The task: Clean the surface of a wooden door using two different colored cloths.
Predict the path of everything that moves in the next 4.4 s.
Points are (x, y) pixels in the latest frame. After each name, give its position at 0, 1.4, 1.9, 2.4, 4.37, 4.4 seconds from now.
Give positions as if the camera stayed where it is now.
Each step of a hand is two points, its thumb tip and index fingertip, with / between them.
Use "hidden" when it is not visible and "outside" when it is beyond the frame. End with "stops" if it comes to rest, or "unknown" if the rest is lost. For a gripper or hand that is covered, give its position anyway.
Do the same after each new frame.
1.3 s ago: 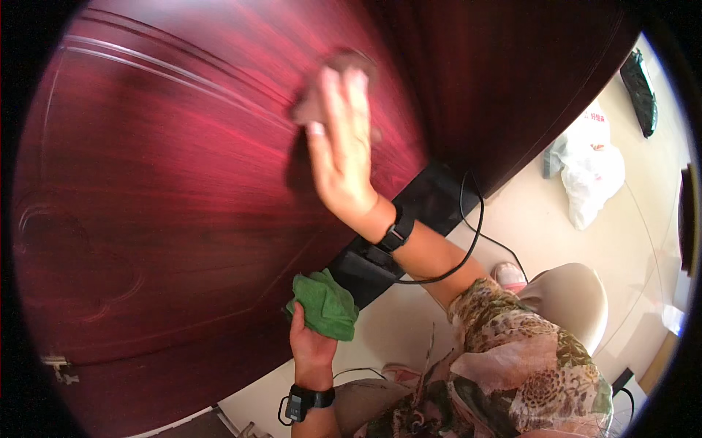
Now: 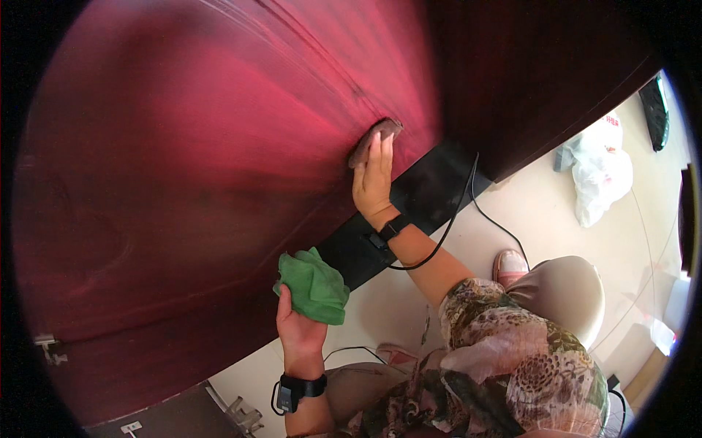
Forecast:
green cloth: (313, 287) hidden (292, 290) (287, 291) (276, 295) (273, 296)
brown cloth: (374, 141) (335, 207) (391, 142) (323, 205) (298, 208) (297, 220)
right hand: (361, 160)/(375, 130) (335, 199)/(350, 189) (396, 131)/(393, 132) (317, 190)/(336, 186) (306, 217)/(285, 208) (306, 230)/(283, 225)

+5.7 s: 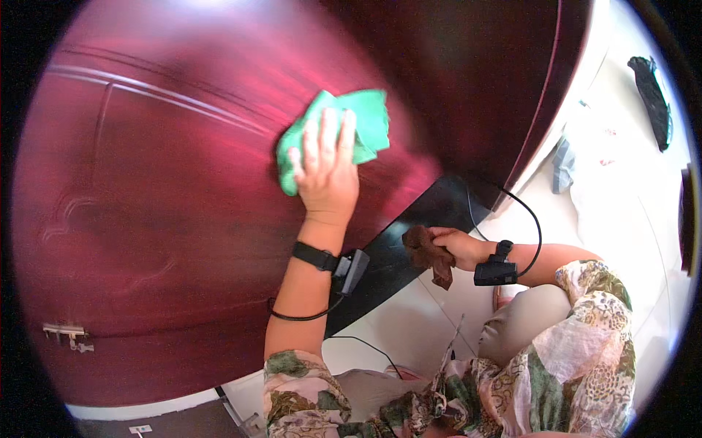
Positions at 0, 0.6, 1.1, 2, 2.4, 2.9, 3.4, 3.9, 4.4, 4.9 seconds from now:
green cloth: (335, 136) (386, 130) (394, 157) (393, 186) (353, 221) (361, 179) (335, 187) (340, 167) (262, 173) (298, 197)
brown cloth: (429, 254) (444, 255) (444, 251) (451, 247) stops
left hand: (344, 150)/(346, 112) (394, 143)/(405, 112) (400, 164)/(408, 141) (402, 190)/(401, 192) (354, 228)/(363, 209) (366, 188)/(376, 161) (339, 199)/(350, 171) (346, 184)/(351, 148) (270, 189)/(261, 152) (306, 207)/(300, 174)
right hand: (430, 243)/(415, 236) (444, 248)/(432, 240) (446, 243)/(430, 236) (456, 238)/(438, 233) (452, 238)/(435, 232) (450, 237)/(433, 231) (449, 236)/(434, 233) (446, 237)/(431, 232) (448, 239)/(431, 236) (452, 239)/(433, 233)

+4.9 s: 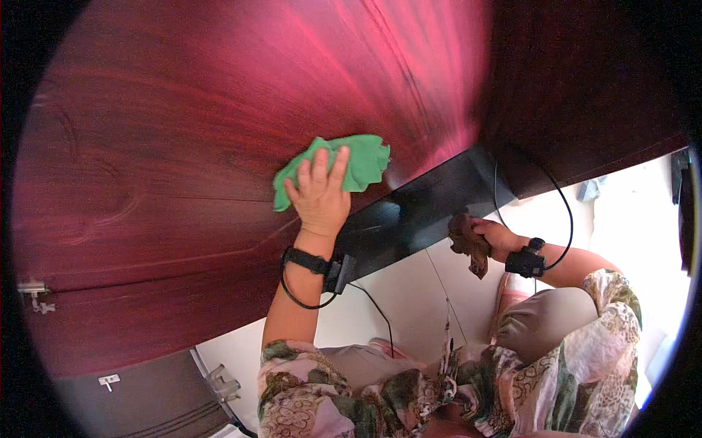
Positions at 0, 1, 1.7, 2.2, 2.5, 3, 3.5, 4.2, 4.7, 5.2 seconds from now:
green cloth: (332, 168) (198, 206) (345, 194) (437, 163) (406, 180) (324, 231) (346, 230) (309, 232) (325, 215) (310, 228)
brown cloth: (469, 241) (469, 242) (477, 239) (482, 243) (476, 240) (479, 240) (487, 244) (488, 253) (486, 255) (492, 256)
left hand: (338, 179)/(339, 145) (238, 196)/(180, 187) (344, 205)/(354, 180) (442, 172)/(445, 161) (408, 191)/(410, 189) (324, 242)/(335, 218) (328, 226)/(332, 212) (291, 230)/(304, 204) (326, 204)/(322, 207) (309, 220)/(314, 212)
right hand: (473, 233)/(455, 223) (472, 231)/(456, 223) (477, 228)/(462, 222) (485, 232)/(470, 224) (479, 228)/(463, 221) (479, 226)/(463, 219) (488, 230)/(473, 224) (488, 237)/(473, 234) (486, 238)/(470, 235) (491, 240)/(476, 235)

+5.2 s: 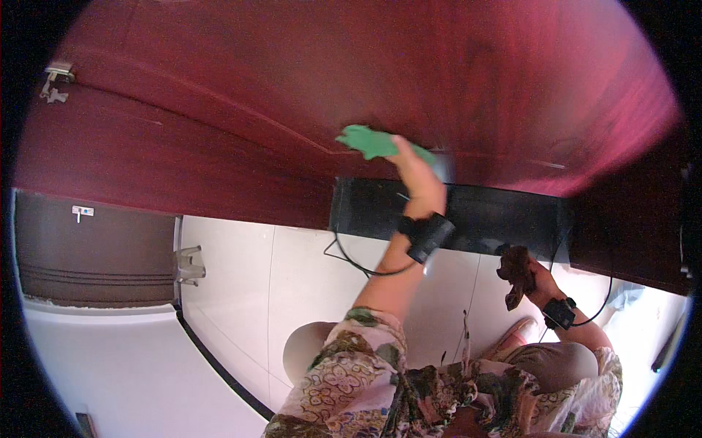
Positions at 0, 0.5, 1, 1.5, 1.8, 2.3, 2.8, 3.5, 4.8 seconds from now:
green cloth: (382, 145) (344, 87) (434, 85) (453, 132) (291, 59) (405, 149) (204, 96) (352, 161) (294, 151)
left hand: (391, 137)/(391, 133) (391, 83)/(339, 81) (466, 103)/(436, 59) (479, 144)/(457, 109) (348, 41)/(270, 38) (412, 136)/(396, 140) (218, 84)/(201, 95) (335, 148)/(354, 136) (297, 142)/(302, 146)

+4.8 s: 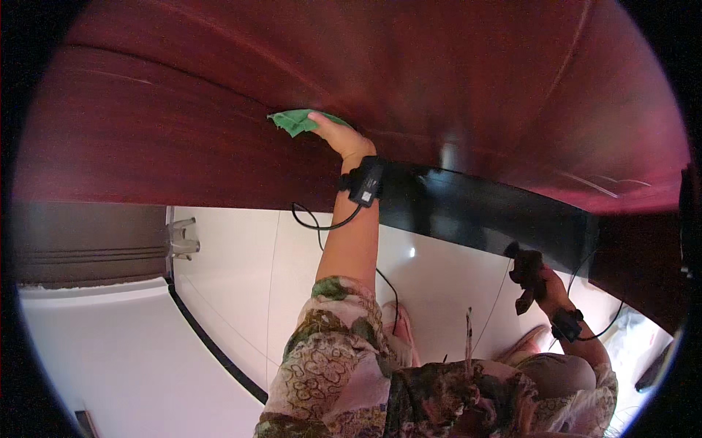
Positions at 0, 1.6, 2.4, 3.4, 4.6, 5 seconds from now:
green cloth: (302, 122) (469, 170) (506, 205) (369, 249) (345, 253) (328, 256)
brown cloth: (528, 277) (533, 276) (522, 270) (164, 72) (116, 50) (215, 111)
left hand: (307, 111)/(310, 116) (488, 166)/(474, 161) (488, 175)/(512, 177) (364, 236)/(375, 227) (335, 242)/(349, 233) (319, 246)/(331, 234)
right hand: (540, 257)/(525, 255) (546, 266)/(535, 255) (530, 253)/(520, 244) (166, 77)/(154, 40) (146, 52)/(94, 58) (236, 124)/(196, 97)

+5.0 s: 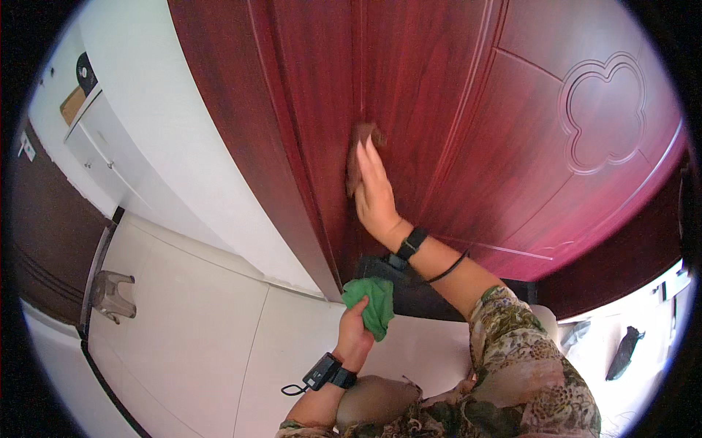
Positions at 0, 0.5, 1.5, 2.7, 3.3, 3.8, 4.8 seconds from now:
green cloth: (371, 303) (379, 300) (371, 300) (359, 297) (346, 300) (343, 303) (317, 310)
brown cloth: (362, 157) (354, 67) (315, 55) (252, 58) (313, 228) (339, 230) (320, 177)
left hand: (366, 294)/(370, 286) (371, 291)/(378, 284) (365, 292)/(370, 285) (349, 291)/(355, 281) (336, 293)/(342, 283) (334, 293)/(337, 285) (313, 302)/(317, 295)
right hand: (366, 174)/(361, 138) (350, 93)/(358, 35) (322, 61)/outside (293, 43)/(237, 9) (345, 230)/(322, 229) (336, 252)/(324, 240) (318, 216)/(333, 167)

